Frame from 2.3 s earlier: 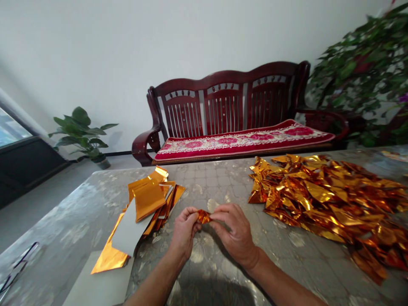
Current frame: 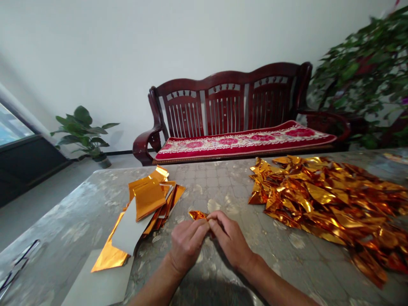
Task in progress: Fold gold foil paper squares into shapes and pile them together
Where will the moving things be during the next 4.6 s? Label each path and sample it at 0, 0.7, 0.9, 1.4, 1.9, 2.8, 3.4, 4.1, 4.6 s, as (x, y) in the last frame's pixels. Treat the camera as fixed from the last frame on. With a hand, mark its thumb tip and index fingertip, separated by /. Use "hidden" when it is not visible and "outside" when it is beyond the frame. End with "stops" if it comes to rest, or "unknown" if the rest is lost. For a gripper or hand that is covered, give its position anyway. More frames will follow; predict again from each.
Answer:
small folded gold foil piece: (199, 216) (210, 216) (209, 218) (207, 219) (207, 220) (323, 180) hidden hidden hidden
left hand: (206, 228)/(212, 226) (202, 214)/(204, 209) (204, 216)/(208, 212) (201, 216)/(205, 215) (201, 214)/(207, 211) (182, 208)/(182, 200) (139, 202)/(126, 192) (146, 212)/(147, 212) (147, 213)/(150, 213)
right hand: (209, 220)/(207, 222) (216, 217)/(215, 217) (216, 216)/(212, 216) (213, 218)/(205, 214) (213, 215)/(205, 212) (316, 176)/(318, 172) (239, 196)/(235, 192) (233, 206)/(229, 205) (232, 207)/(228, 206)

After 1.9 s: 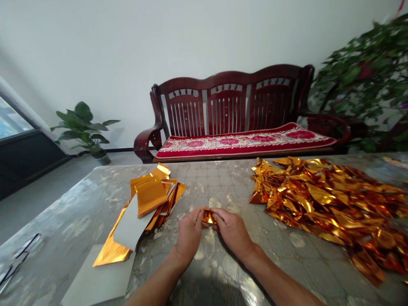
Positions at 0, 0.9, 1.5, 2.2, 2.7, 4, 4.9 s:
small folded gold foil piece: (208, 218) (324, 181) hidden hidden hidden hidden hidden
gold foil square with white back: (151, 196) (151, 196) (151, 196) (152, 196) (148, 195) (213, 208) (212, 206)
left hand: (202, 211)/(208, 209) (184, 206)/(183, 197) (141, 198)/(127, 189) (148, 209)/(148, 209) (149, 209)/(151, 210) (207, 222)/(210, 223) (202, 216)/(201, 223)
right hand: (214, 213)/(207, 210) (317, 177)/(319, 173) (241, 195)/(237, 191) (234, 205)/(229, 204) (234, 205)/(229, 204) (231, 220)/(225, 220) (226, 215)/(228, 219)

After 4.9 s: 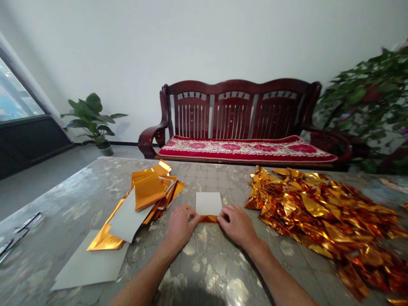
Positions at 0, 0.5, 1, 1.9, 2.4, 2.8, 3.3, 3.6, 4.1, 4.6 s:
gold foil square with white back: (208, 207) (209, 209) (209, 209) (210, 208) (209, 209) (201, 212) (204, 213) (207, 212) (204, 207) (211, 206)
left hand: (198, 215)/(196, 221) (198, 218)/(195, 223) (197, 218)/(195, 223) (204, 229)/(208, 228) (204, 237)/(208, 231) (206, 241)/(215, 235) (208, 245)/(219, 239) (212, 243)/(224, 239) (209, 221)/(210, 216) (209, 221)/(210, 222)
right hand: (221, 216)/(222, 220) (222, 219)/(222, 225) (221, 219)/(224, 224) (212, 220)/(217, 213) (229, 213)/(229, 208) (221, 213)/(224, 210) (224, 211)/(224, 211) (223, 207)/(223, 203) (216, 221)/(208, 217) (214, 218)/(215, 221)

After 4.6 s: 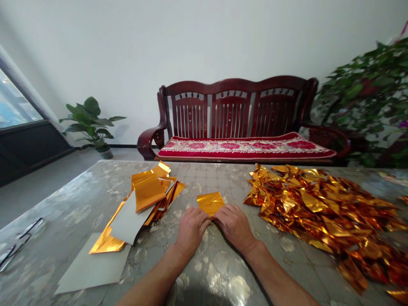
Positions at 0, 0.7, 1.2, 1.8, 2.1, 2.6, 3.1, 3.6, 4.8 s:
gold foil square with white back: (211, 205) (211, 206) (211, 206) (211, 206) (211, 206) (211, 207) (207, 213) (204, 217) (209, 209)
left hand: (209, 220)/(210, 221) (203, 214)/(201, 218) (203, 214)/(199, 218) (202, 214)/(199, 209) (210, 225)/(214, 220) (204, 229)/(208, 223) (211, 240)/(216, 236) (209, 219)/(211, 203) (207, 219)/(209, 222)
right hand: (215, 217)/(216, 220) (221, 213)/(220, 214) (221, 212)/(221, 215) (220, 213)/(221, 212) (220, 213)/(221, 204) (226, 213)/(224, 200) (222, 212)/(223, 209) (219, 213)/(213, 202) (217, 220)/(219, 222)

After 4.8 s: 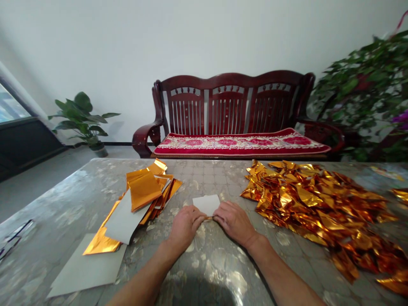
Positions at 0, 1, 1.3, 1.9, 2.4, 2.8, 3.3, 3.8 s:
gold foil square with white back: (207, 207) (206, 207) (206, 206) (207, 206) (208, 216) (206, 222) (205, 214) (211, 218)
left hand: (204, 216)/(206, 219) (199, 213)/(195, 213) (205, 221)/(208, 217) (198, 232)/(201, 227) (197, 215)/(201, 206) (196, 213)/(203, 205) (203, 231)/(213, 233) (211, 233)/(209, 218)
right hand: (214, 216)/(216, 218) (216, 211)/(217, 212) (215, 211)/(215, 203) (222, 209)/(220, 201) (215, 222)/(210, 230) (212, 220)/(201, 220) (215, 216)/(211, 212) (225, 224)/(215, 218)

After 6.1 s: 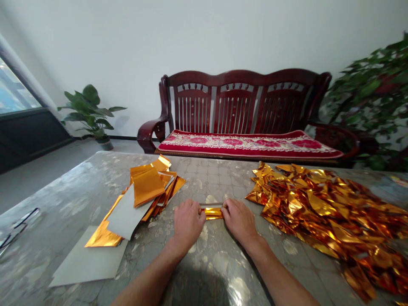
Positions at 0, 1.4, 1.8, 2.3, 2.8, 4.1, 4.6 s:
left hand: (201, 210)/(199, 213) (208, 219)/(212, 216) (215, 234)/(217, 218) (215, 246)/(213, 224) (207, 227)/(210, 221) (203, 215)/(210, 208) (198, 213)/(205, 213)
right hand: (224, 208)/(225, 210) (225, 207)/(226, 208) (217, 211)/(223, 209) (228, 203)/(231, 202) (223, 216)/(220, 215) (212, 215)/(213, 217) (214, 209)/(214, 215)

